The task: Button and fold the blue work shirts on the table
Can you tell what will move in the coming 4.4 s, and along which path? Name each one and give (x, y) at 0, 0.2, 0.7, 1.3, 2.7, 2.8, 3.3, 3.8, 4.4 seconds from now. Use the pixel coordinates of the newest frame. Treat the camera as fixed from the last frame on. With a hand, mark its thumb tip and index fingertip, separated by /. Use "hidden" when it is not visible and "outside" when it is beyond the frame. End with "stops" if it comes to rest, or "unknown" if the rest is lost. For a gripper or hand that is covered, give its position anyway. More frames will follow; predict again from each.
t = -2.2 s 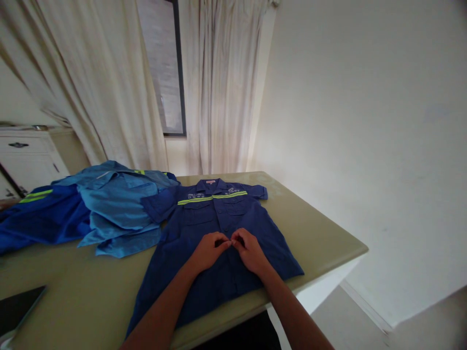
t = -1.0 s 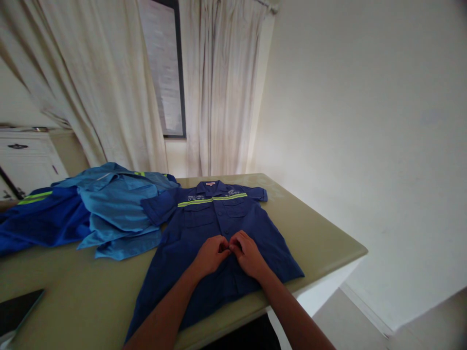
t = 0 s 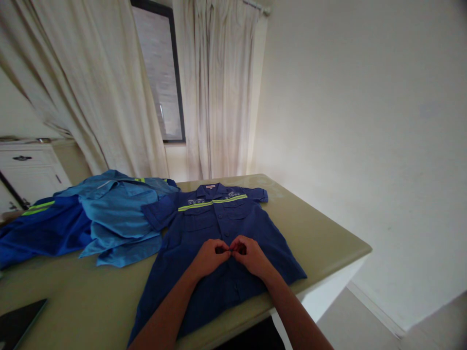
right hand: (236, 255)/(231, 250) (236, 255)/(232, 250) (236, 255)/(232, 250) (237, 254)/(231, 249) (232, 249)/(231, 252) (232, 249)/(231, 252) (232, 247)/(232, 250) (234, 243)/(233, 247) (231, 250)/(231, 254)

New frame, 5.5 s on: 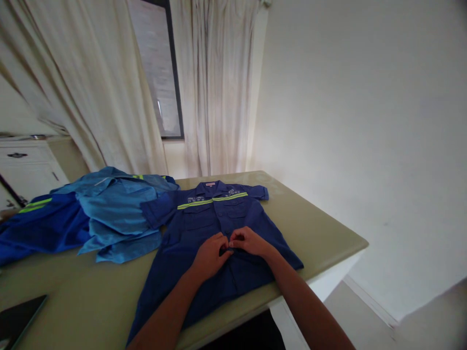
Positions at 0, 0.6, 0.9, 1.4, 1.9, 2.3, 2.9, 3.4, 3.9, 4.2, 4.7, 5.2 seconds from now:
navy blue work shirt with reflective stripe: (220, 230) (221, 230) (220, 234) (224, 245) (220, 244) (222, 237) (229, 232) stops
left hand: (230, 251)/(227, 253) (226, 239)/(224, 227) (224, 249)/(224, 235) (165, 213)/(158, 209) (145, 226)/(151, 209) (176, 210)/(169, 205) (186, 198)/(183, 197) (184, 198)/(184, 196) (185, 198)/(185, 197) stops
right hand: (228, 244)/(231, 247) (239, 281)/(233, 261) (241, 320)/(231, 281) (261, 325)/(246, 298) (234, 196)/(235, 189) (240, 195)/(245, 190) (248, 192)/(253, 189) (254, 190)/(263, 189) (245, 193)/(246, 191) (246, 190)/(248, 190) (248, 189)/(245, 186) (241, 193)/(240, 187)

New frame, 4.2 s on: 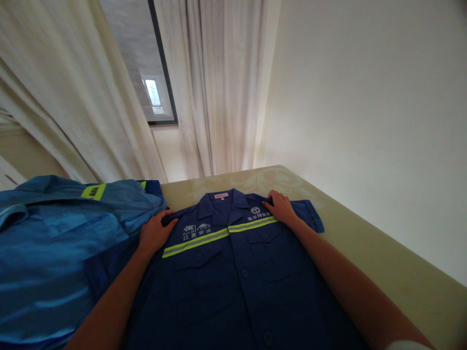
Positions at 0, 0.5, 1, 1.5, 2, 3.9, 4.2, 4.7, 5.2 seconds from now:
left hand: (175, 218)/(174, 213) (174, 217)/(172, 213) (178, 220)/(176, 216) (178, 220)/(179, 216) (182, 219)/(180, 218) (156, 224)/(153, 224) (134, 228)/(126, 231) (175, 211)/(175, 205) (183, 218)/(181, 224)
right hand: (265, 200)/(267, 199) (268, 199)/(263, 192) (256, 205)/(254, 194) (258, 202)/(260, 202) (262, 201)/(259, 200) (285, 203)/(279, 192) (290, 190)/(281, 189) (214, 259)/(206, 237) (210, 240)/(212, 232)

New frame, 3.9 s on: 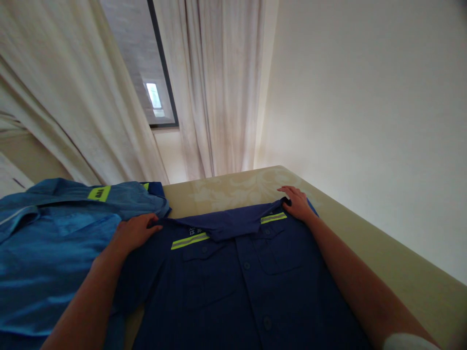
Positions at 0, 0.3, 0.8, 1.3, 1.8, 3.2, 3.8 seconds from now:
left hand: (159, 225)/(156, 224) (138, 228)/(130, 231) (178, 210)/(178, 205) (185, 218)/(184, 224) (183, 214)/(184, 214) (192, 217)/(195, 217) (193, 215)/(191, 223)
right hand: (285, 203)/(279, 192) (289, 190)/(281, 189) (216, 257)/(208, 236) (212, 239)/(214, 231) (220, 235)/(226, 241) (203, 274)/(213, 291) (204, 260)/(214, 273)

